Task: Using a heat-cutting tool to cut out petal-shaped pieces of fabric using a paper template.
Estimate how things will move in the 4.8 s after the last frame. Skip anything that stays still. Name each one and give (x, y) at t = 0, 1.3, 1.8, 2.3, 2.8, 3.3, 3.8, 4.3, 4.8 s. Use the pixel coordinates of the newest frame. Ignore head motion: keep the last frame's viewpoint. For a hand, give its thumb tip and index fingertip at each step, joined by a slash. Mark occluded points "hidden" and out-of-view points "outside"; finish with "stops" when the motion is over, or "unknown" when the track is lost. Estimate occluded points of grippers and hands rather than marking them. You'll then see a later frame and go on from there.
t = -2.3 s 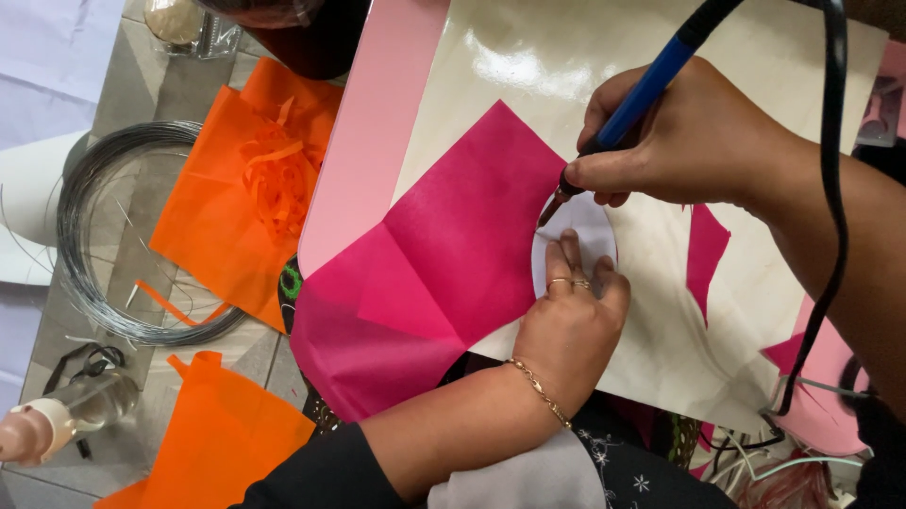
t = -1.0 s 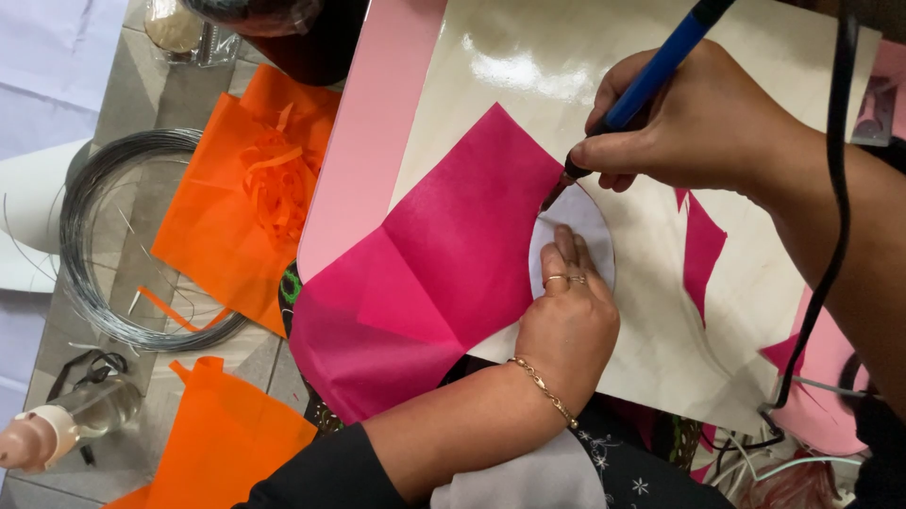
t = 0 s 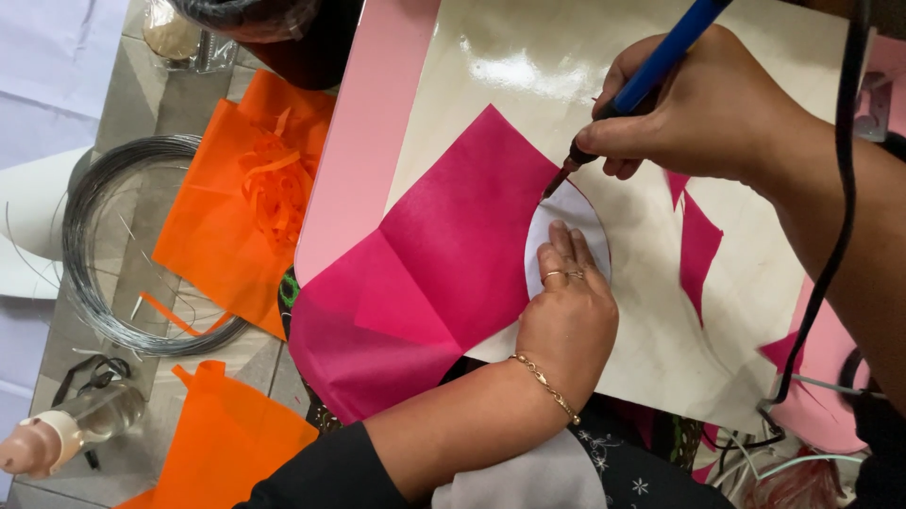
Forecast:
blue-handled heat-cutting tool: (641, 85) (650, 81) (655, 76) (657, 72) (662, 66) (668, 64) (838, 52) (850, 352) (719, 472)
left hand: (579, 286)/(578, 237) (572, 277)/(577, 226) (563, 276)/(574, 224) (564, 275)/(572, 223) (559, 276)/(572, 221) (564, 272)/(570, 222) (555, 261)/(567, 217) (548, 275)/(551, 233) (556, 250)/(552, 234)
right hand: (586, 147)/(606, 136) (600, 132)/(619, 124) (600, 121)/(628, 112) (604, 117)/(633, 105) (614, 108)/(641, 100) (615, 104)/(643, 99) (758, 53)/(778, 66) (754, 307)/(777, 301) (653, 423)/(692, 430)

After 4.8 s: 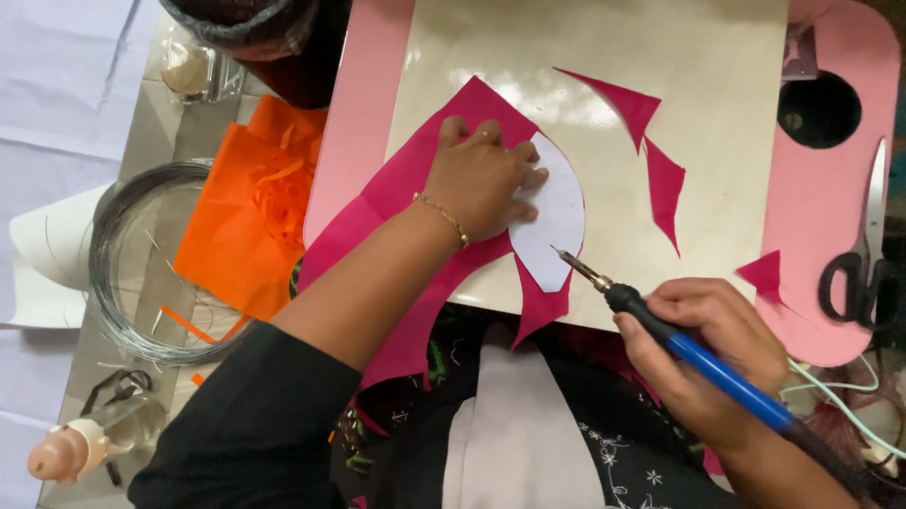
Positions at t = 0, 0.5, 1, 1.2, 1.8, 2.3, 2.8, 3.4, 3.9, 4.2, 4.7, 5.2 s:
blue-handled heat-cutting tool: (679, 344) (669, 346) (696, 278) (686, 209) (573, 221) (573, 183) (571, 184) (572, 181) (673, 244) (632, 304) (571, 279) (559, 266)
left hand: (530, 203)/(526, 191) (528, 223)/(523, 193) (523, 231)/(539, 180) (527, 231)/(537, 183) (498, 196)/(502, 137) (482, 167)/(488, 117) (481, 168)/(483, 120) (525, 173)/(514, 166) stops
right hand: (619, 315)/(652, 312) (617, 313)/(652, 320) (646, 258)/(678, 228) (637, 198)/(639, 204) (539, 233)/(555, 223) (564, 201)/(551, 174) (565, 199)/(550, 179) (569, 197)/(556, 183) (655, 273)/(639, 217) (588, 289)/(600, 267) (534, 235)/(555, 243) (520, 227)/(539, 231)

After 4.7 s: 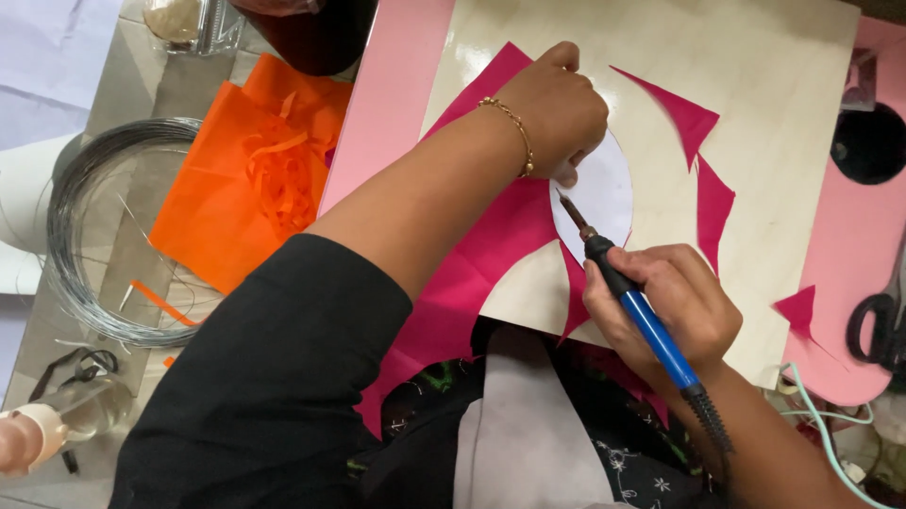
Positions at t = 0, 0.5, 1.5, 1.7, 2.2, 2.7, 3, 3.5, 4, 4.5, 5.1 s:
blue-handled heat-cutting tool: (637, 308) (622, 292) (647, 281) (651, 284) (656, 291) (663, 295) (669, 298) (683, 299) (693, 304) (700, 304) (712, 298)
left hand: (559, 183)/(550, 168) (560, 181)/(551, 164) (562, 182)/(553, 162) (563, 180)/(552, 162) (563, 182)/(554, 164) (560, 207)/(547, 169) (557, 203)/(546, 169) (556, 201)/(547, 169) (555, 198)/(546, 168) (556, 197)/(570, 162) (563, 212)/(563, 185)
right hand: (596, 254)/(622, 267) (578, 243)/(603, 251) (586, 240)/(606, 240) (587, 242)/(608, 244) (591, 251)/(611, 246) (596, 257)/(616, 253) (602, 260)/(621, 256) (609, 266)/(627, 262) (615, 274)/(634, 266) (620, 281)/(639, 267) (630, 283)/(646, 265)

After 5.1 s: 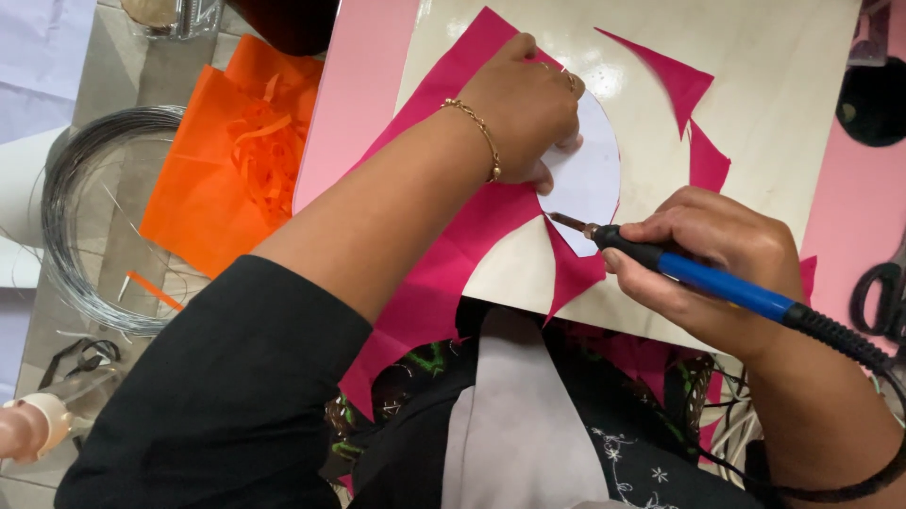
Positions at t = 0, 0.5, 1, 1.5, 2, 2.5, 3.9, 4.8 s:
blue-handled heat-cutting tool: (689, 273) (695, 279) (703, 282) (714, 296) (717, 304) (721, 304) (737, 332) (747, 334)
left hand: (545, 188)/(546, 160) (544, 188)/(540, 161) (547, 204)/(543, 161) (546, 202)/(543, 162) (525, 170)/(550, 168) (550, 218)/(575, 144) (549, 216)/(575, 147) (571, 244)/(598, 156)
right hand: (605, 260)/(621, 240) (612, 267)/(626, 248) (617, 272)/(635, 251) (628, 285)/(644, 263) (630, 290)/(644, 270) (635, 292)/(648, 273) (652, 321)/(667, 293) (659, 320)/(675, 297)

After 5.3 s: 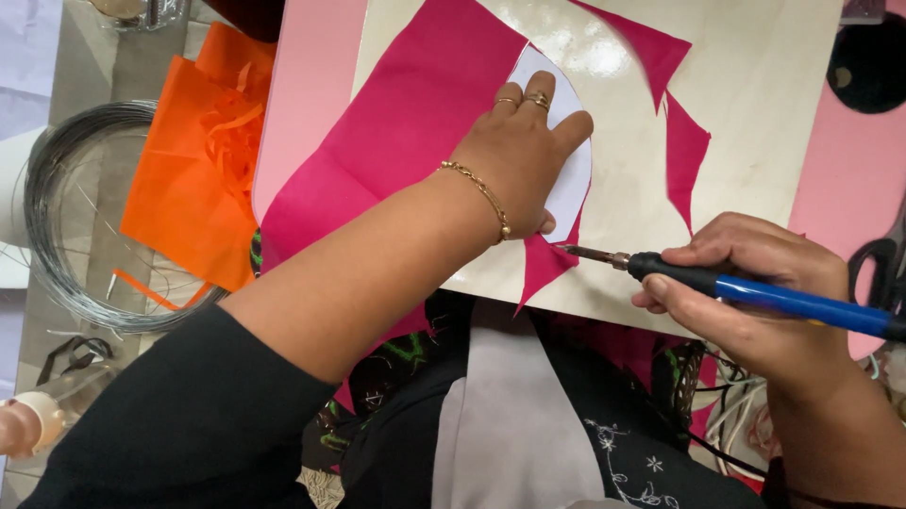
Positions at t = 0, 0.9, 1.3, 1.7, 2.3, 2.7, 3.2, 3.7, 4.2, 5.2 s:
blue-handled heat-cutting tool: (733, 288) (732, 272) (740, 267) (746, 264) (758, 276) (758, 300) (731, 279) (730, 275) (758, 265) (689, 216)
right hand: (642, 283)/(656, 258) (643, 271)/(659, 255) (650, 267)/(666, 250) (659, 258)/(680, 250) (665, 271)/(691, 262) (659, 285)/(683, 269) (640, 272)/(661, 259) (641, 271)/(662, 260) (668, 260)/(687, 256) (564, 248)/(675, 198)

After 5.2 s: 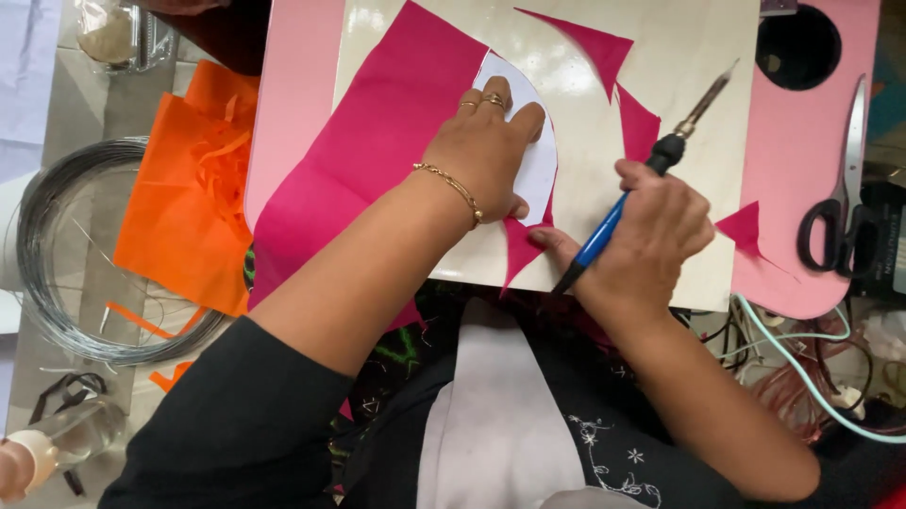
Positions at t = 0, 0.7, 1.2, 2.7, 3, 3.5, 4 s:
blue-handled heat-cutting tool: (640, 188) (650, 188) (614, 89) (584, 90) (582, 91) stops
large magenta fabric sheet: (375, 173) (375, 173) (375, 173) (368, 191) (367, 192) (366, 198) (361, 203)
left hand: (522, 219)/(526, 138) (520, 220)/(525, 130) (518, 215)/(494, 112) (507, 270)/(505, 274) (502, 266)/(507, 274) (499, 275)/(501, 285) (477, 167)/(481, 178)
right hand: (534, 229)/(626, 174) (540, 218)/(633, 174) (503, 158)/(606, 66) (499, 153)/(574, 77) (512, 160)/(574, 80) (510, 164)/(573, 81) (505, 164)/(569, 82)

